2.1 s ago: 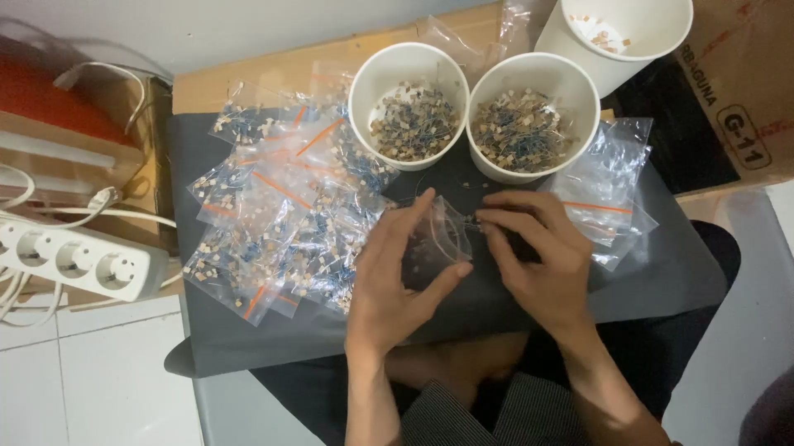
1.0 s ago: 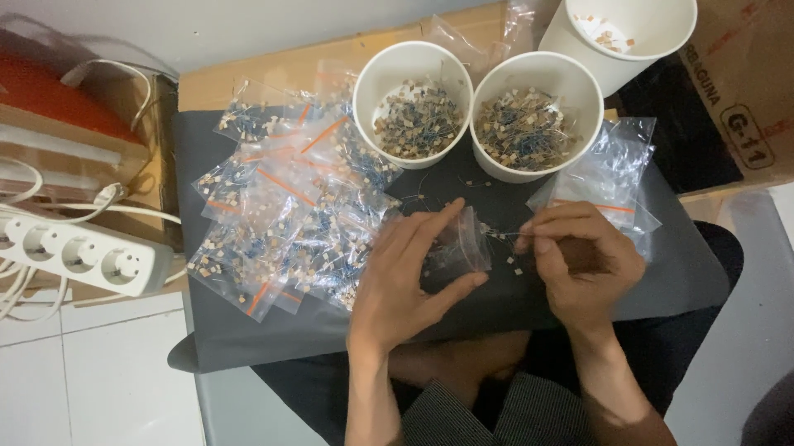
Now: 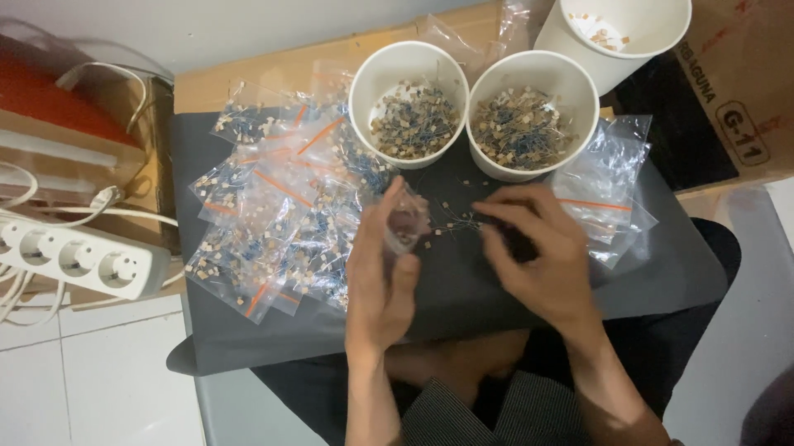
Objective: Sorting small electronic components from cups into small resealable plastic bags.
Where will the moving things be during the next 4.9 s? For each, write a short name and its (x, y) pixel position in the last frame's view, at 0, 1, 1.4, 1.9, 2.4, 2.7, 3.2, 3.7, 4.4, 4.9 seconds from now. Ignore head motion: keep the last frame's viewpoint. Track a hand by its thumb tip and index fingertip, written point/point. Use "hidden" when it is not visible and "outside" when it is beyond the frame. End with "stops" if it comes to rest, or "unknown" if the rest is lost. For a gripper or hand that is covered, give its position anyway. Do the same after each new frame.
small clear zip bag: (407, 222) (398, 231) (446, 239) (447, 244) (434, 234) (439, 237) (449, 246) stops
small wire-legged components: (462, 224) (462, 224) (494, 223) (491, 227) (486, 230) (475, 227) stops
left hand: (406, 258)/(395, 178) (386, 264)/(394, 188) (480, 267)/(443, 193) (473, 269)/(440, 201) (464, 259)/(422, 196) (472, 263)/(433, 197) (477, 275)/(447, 208) stops
right hand: (485, 223)/(473, 202) (492, 214)/(476, 202) (529, 205)/(522, 196) (525, 207)/(527, 197) (506, 216)/(497, 205) (488, 225)/(477, 210) (482, 227)/(478, 221) (483, 230)/(494, 208) (491, 226)/(477, 221) (483, 234)/(490, 207)

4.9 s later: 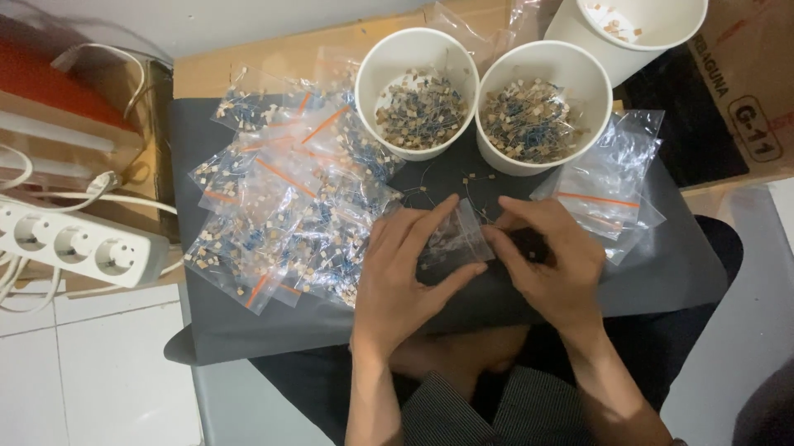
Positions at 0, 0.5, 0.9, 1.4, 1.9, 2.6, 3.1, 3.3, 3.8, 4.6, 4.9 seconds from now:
small clear zip bag: (454, 239) (455, 239) (455, 239) (453, 237) (453, 237) (443, 230) (466, 229) (466, 239) (477, 250) (484, 233) (479, 235)
left hand: (482, 267)/(451, 199) (483, 269)/(455, 200) (482, 269)/(451, 201) (481, 265)/(447, 199) (480, 265)/(447, 197) (476, 257)/(437, 186) (460, 252)/(443, 190) (449, 244)/(448, 195) (426, 231)/(440, 192) (415, 231)/(445, 199) (452, 246)/(445, 200)
right hand: (489, 228)/(498, 200) (486, 228)/(494, 223) (483, 228)/(478, 221) (484, 227)/(491, 208) (510, 219)/(513, 215) (533, 225)/(523, 208) (519, 215)/(495, 227) (530, 201)/(504, 229) (533, 205)/(517, 246) (550, 194)/(524, 230) (542, 199)/(518, 232)

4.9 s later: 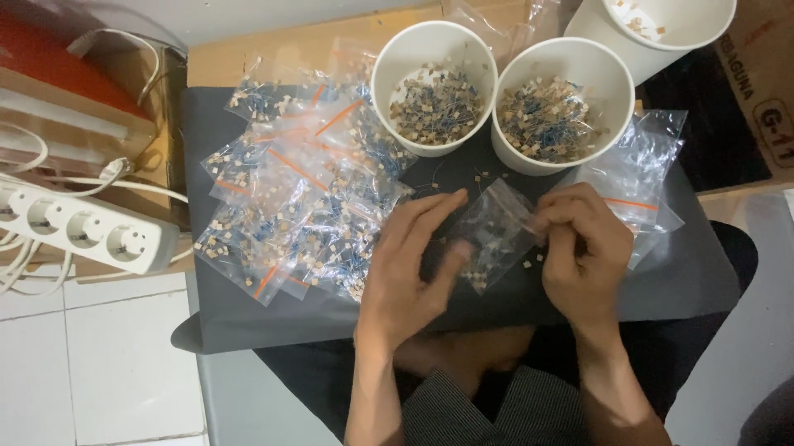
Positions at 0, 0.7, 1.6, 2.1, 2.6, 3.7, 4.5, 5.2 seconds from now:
small clear zip bag: (491, 233) (465, 237) (476, 241) (481, 246) (478, 245) (485, 255) (472, 241) (469, 244)
left hand: (464, 243)/(460, 196) (484, 249)/(455, 180) (495, 260)/(472, 195) (495, 265)/(484, 205) (490, 268)/(474, 204) (494, 273)/(486, 222) (486, 260)/(468, 198) (482, 255)/(470, 201)
right hand: (558, 198)/(532, 231) (526, 221)/(496, 216) (541, 222)/(540, 181) (572, 234)/(585, 159) (562, 234)/(556, 167) (531, 241)/(527, 182) (534, 259)/(517, 234) (481, 261)/(483, 226)

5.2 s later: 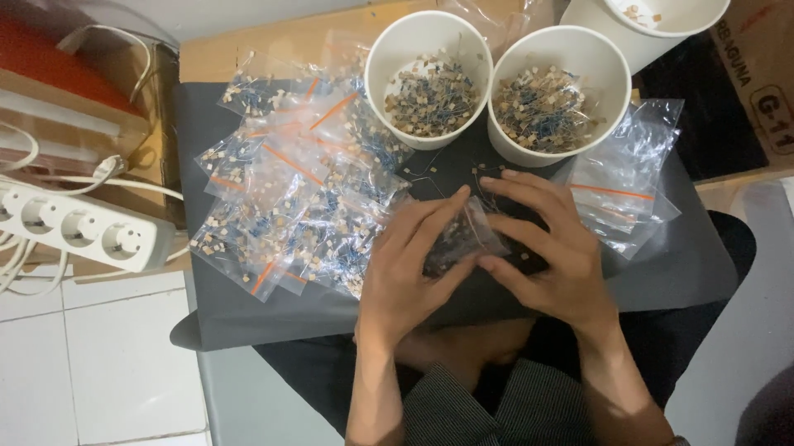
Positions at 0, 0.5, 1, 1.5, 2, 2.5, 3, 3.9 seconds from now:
small clear zip bag: (465, 237) (472, 221) (489, 225) (470, 248) (470, 238) (447, 213) (387, 191) (326, 166)
left hand: (479, 248)/(465, 193) (466, 243)/(454, 183) (448, 230)/(450, 187) (449, 226)/(446, 186) (445, 228)/(456, 220) (438, 218)/(438, 196) (376, 200)/(366, 177) (306, 145)/(284, 116)
right hand: (477, 254)/(479, 219) (508, 218)/(499, 203) (535, 208)/(542, 175) (506, 228)/(501, 199) (511, 216)/(521, 182) (557, 205)/(538, 182) (545, 204)/(526, 187) (580, 205)/(548, 178)

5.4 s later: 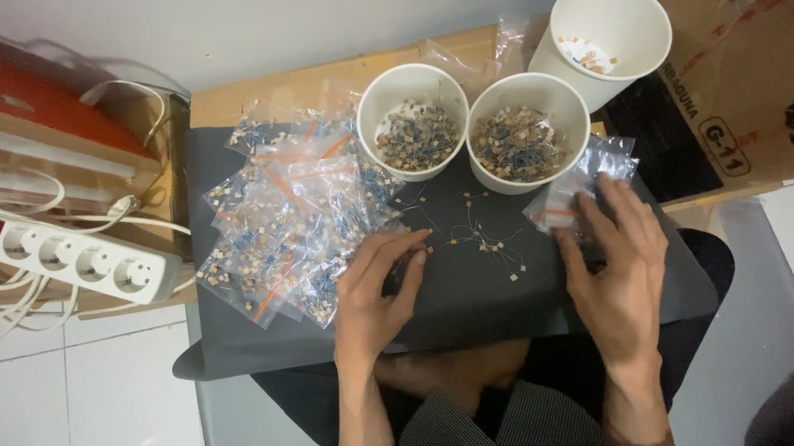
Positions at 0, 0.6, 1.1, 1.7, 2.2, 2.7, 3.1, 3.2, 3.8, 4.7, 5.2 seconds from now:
small clear zip bag: (593, 192) (590, 193) (482, 251) (431, 237) (404, 254) (410, 252) (426, 284) (410, 275) (412, 271) stops
small wire-legged component: hidden hidden hidden hidden hidden hidden hidden hidden (493, 246) (494, 246) (481, 261)
left hand: (419, 253)/(425, 235) (427, 260)/(427, 249) (464, 300)/(439, 286) (425, 265)/(420, 279) (400, 260)/(376, 214) (440, 295)/(406, 238) (452, 293)/(435, 249) (446, 284)/(417, 246) (444, 281)/(416, 243) (446, 284)/(423, 243) (451, 286)/(424, 242)
right hand: (562, 232)/(580, 195) (579, 223)/(574, 210) (477, 289)/(481, 292) (441, 259)/(437, 250) (453, 262)/(478, 245) (452, 277)/(457, 247) (454, 285)/(437, 270) (500, 257)/(485, 238) (503, 257)/(501, 232) (514, 245)/(508, 240) (509, 255)/(533, 249)

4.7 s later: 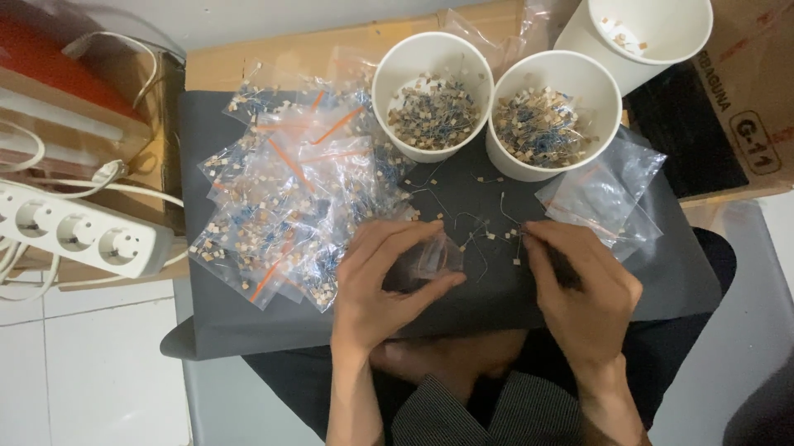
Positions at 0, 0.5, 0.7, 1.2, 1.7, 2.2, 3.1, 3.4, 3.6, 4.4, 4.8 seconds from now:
small clear zip bag: (429, 256) (430, 256) (434, 258) (428, 264) (416, 259) (431, 260) (407, 258) (405, 257) (406, 255) stops
small wire-legged component: (511, 234) (500, 250) (469, 253) hidden hidden hidden hidden hidden hidden hidden hidden
left hand: (461, 272)/(439, 228) (465, 274)/(441, 227) (466, 277)/(442, 228) (461, 291)/(437, 231) (454, 285)/(420, 218) (471, 290)/(437, 220) (448, 288)/(417, 215) (432, 286)/(414, 209) (434, 285)/(416, 210) (438, 280)/(418, 210) (442, 281)/(420, 211)
right hand: (533, 235)/(528, 229) (528, 245)/(558, 240) (481, 263)/(510, 250) (487, 263)/(485, 241) (471, 218)/(467, 218) (487, 215)/(484, 209) (498, 242)/(469, 236) (511, 236)/(484, 229) (500, 236)/(489, 230) (503, 232)/(502, 211) (504, 230)/(494, 222)

